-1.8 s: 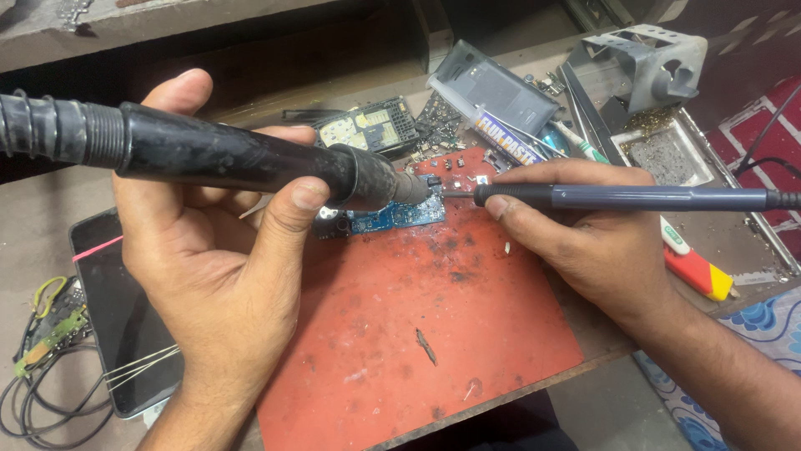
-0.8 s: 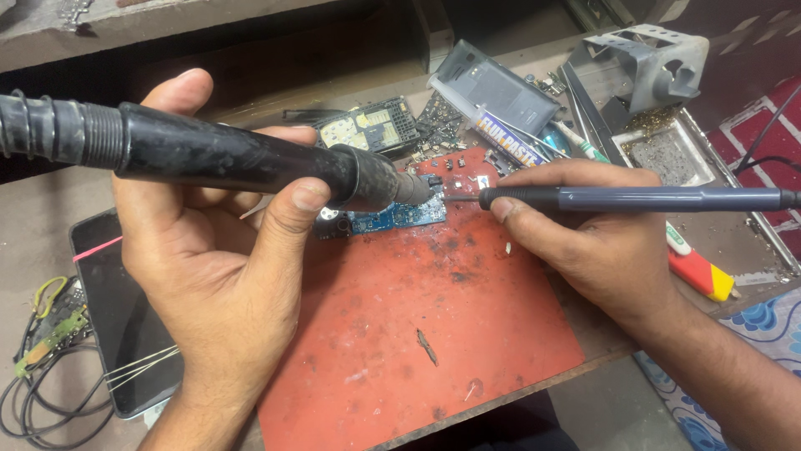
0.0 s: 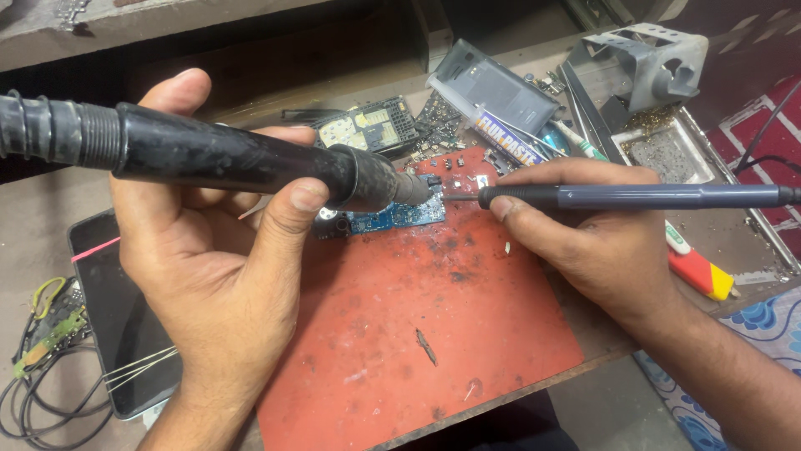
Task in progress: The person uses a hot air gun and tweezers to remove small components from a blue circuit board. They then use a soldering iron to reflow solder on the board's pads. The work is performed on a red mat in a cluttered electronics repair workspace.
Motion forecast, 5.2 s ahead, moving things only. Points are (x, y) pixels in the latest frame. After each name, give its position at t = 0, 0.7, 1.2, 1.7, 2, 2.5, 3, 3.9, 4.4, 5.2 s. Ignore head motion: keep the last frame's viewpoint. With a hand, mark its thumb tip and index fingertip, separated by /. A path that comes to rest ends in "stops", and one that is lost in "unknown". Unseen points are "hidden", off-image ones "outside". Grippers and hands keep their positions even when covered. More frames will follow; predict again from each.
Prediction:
black hot air gun: (223, 157) (219, 158) (221, 159) (227, 162) (225, 160) (223, 161) (222, 161) (207, 152) (209, 155) (216, 157)
left hand: (319, 175)/(194, 98) (316, 179)/(190, 99) (314, 177)/(189, 101) (321, 181)/(198, 103) (319, 180)/(195, 101) (318, 183)/(197, 104) (319, 181)/(194, 102) (300, 179)/(179, 101) (308, 171)/(180, 97) (310, 173)/(185, 98)

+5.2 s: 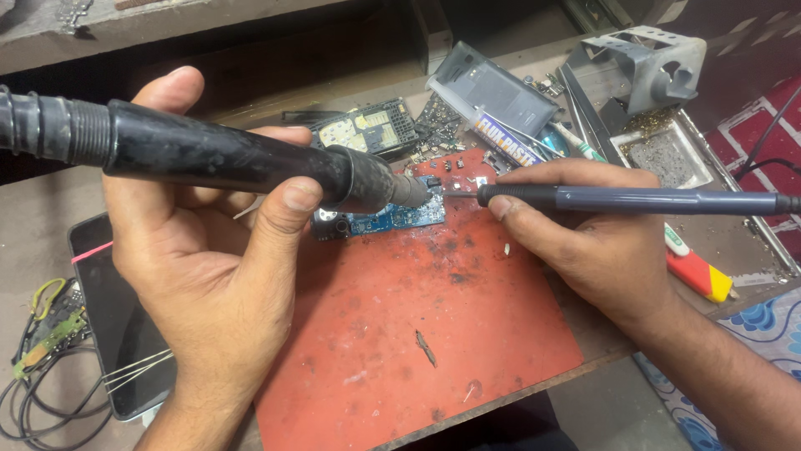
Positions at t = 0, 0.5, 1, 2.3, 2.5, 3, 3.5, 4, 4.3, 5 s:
black hot air gun: (217, 157) (171, 145) (167, 137) (157, 134) (159, 134) (163, 135) stops
blue-grey soldering iron: (607, 199) (604, 199) (609, 195) (570, 177) stops
left hand: (310, 173)/(186, 98) (268, 169)/(134, 90) (265, 148)/(121, 65) (251, 144)/(110, 72) (253, 153)/(113, 79) (257, 143)/(121, 81) (253, 153)/(120, 80) (258, 149)/(118, 74) (257, 142)/(116, 67) (259, 142)/(119, 69)
right hand: (503, 203)/(500, 187) (499, 204)/(498, 187) (505, 200)/(495, 183) (465, 185)/(470, 176) (467, 186)/(469, 173) (466, 188)/(469, 178) (466, 184)/(468, 172) stops

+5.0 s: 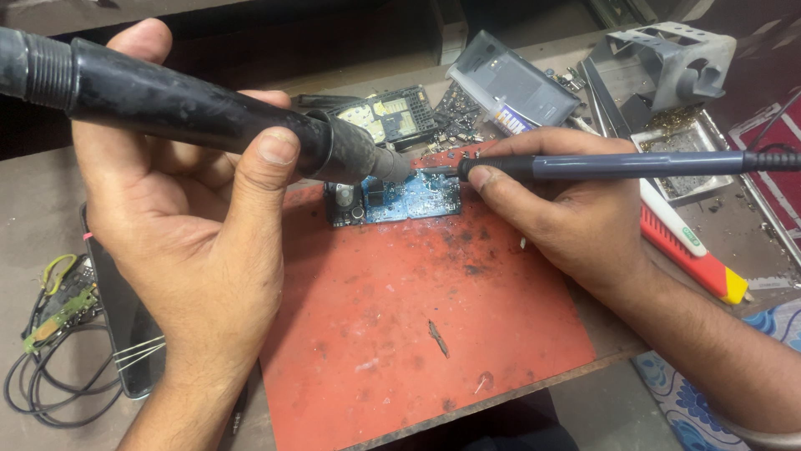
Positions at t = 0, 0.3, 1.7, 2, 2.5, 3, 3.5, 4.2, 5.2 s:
black hot air gun: (195, 114) (196, 115) (206, 117) stops
blue-grey soldering iron: (588, 167) (590, 165) (605, 170) stops
left hand: (286, 124)/(152, 47) (285, 127)/(156, 52) (297, 132)/(164, 46) (298, 134)/(162, 44) (295, 129)/(159, 41) (291, 127)/(167, 51) (295, 127)/(167, 49) (298, 138)/(166, 47) (293, 137)/(166, 49)
right hand: (482, 173)/(486, 158) (484, 170)/(485, 153) (496, 175)/(498, 171) (496, 174)/(497, 171) (497, 172)/(499, 167) stops

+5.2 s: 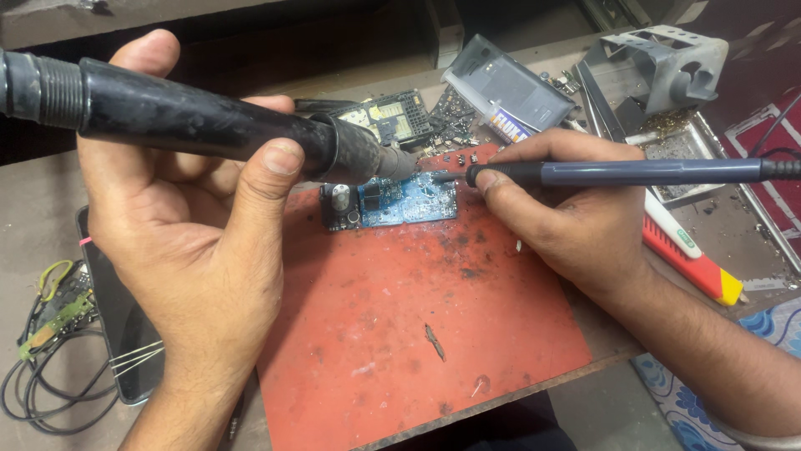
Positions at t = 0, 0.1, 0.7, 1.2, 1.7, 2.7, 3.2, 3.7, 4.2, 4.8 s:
black hot air gun: (203, 123) (202, 122) (205, 123) (203, 124) (199, 121) (196, 119) (197, 122) (199, 121) (194, 123) (150, 118)
left hand: (287, 140)/(159, 51) (288, 141)/(157, 49) (288, 139)/(162, 50) (285, 137)/(160, 50) (285, 139)/(155, 49) (282, 136)/(158, 58) (281, 135)/(150, 44) (281, 142)/(154, 52) (280, 129)/(152, 56) (240, 146)/(74, 66)

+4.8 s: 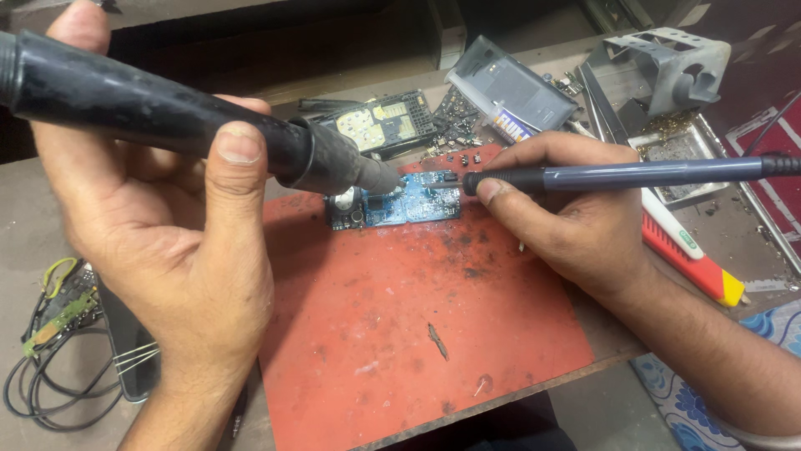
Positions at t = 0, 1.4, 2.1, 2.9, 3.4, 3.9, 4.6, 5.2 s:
blue-grey soldering iron: (598, 177) (567, 177) (562, 182) (564, 183) (563, 181) (567, 183) (567, 173) (565, 176)
left hand: (247, 143)/(83, 61) (238, 150)/(51, 67) (238, 158)/(69, 76) (253, 156)/(84, 71) (251, 142)/(83, 68) (253, 140)/(69, 57) (249, 146)/(84, 60) (251, 133)/(98, 61)
right hand: (491, 186)/(490, 175) (464, 189)/(470, 169) (462, 196)/(466, 175) stops

